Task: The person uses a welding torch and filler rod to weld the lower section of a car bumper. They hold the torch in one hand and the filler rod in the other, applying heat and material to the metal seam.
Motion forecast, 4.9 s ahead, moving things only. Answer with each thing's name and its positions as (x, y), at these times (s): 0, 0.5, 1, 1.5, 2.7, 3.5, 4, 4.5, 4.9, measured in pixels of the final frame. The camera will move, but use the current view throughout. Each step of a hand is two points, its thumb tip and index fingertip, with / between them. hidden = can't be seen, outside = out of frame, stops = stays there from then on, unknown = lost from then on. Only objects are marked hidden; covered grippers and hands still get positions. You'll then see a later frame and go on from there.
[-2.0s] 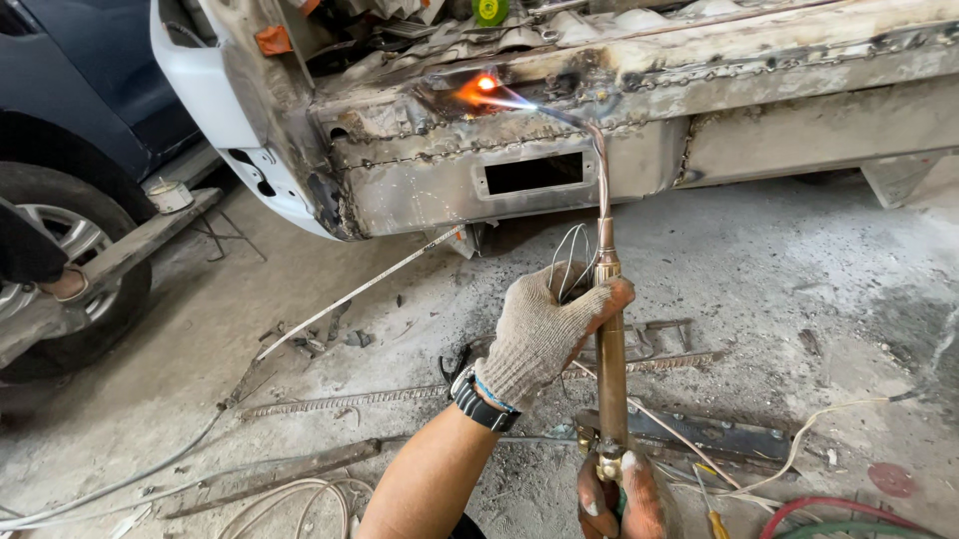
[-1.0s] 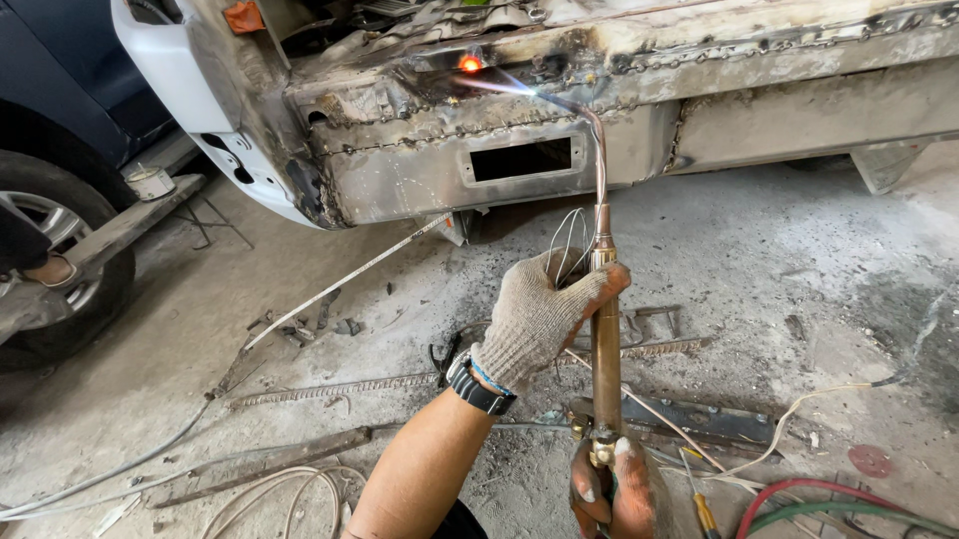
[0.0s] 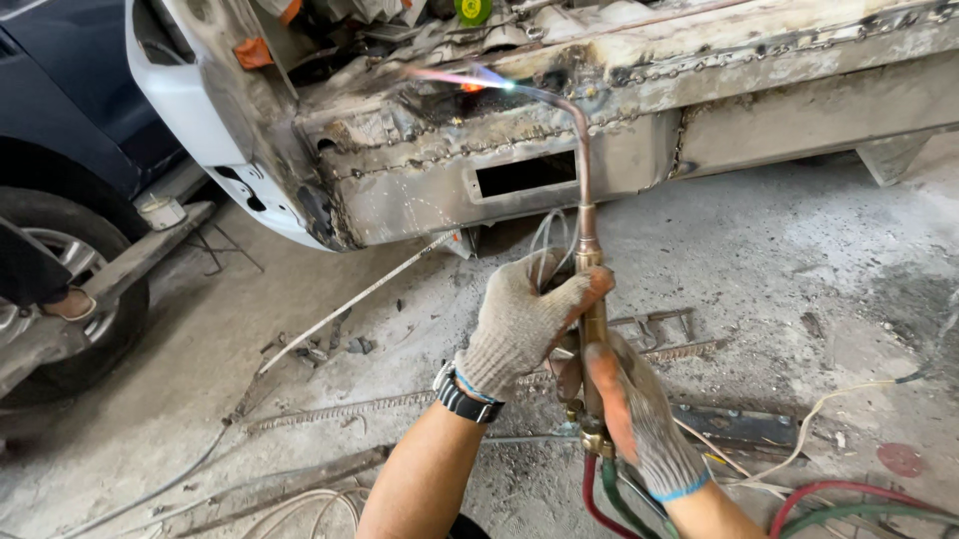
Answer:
brass gas welding torch: (590, 290) (546, 251) (544, 272) (540, 273) stops
thin looped filler wire: (551, 247) (424, 224) (439, 231) (449, 235) stops
left hand: (600, 279)/(591, 283) (424, 230)/(440, 240) (444, 236)/(458, 244) (453, 245)/(467, 250) stops
right hand: (599, 350)/(574, 350) (553, 293)/(534, 314) (546, 306)/(528, 321) (543, 305)/(526, 323) (538, 308)/(524, 324) stops

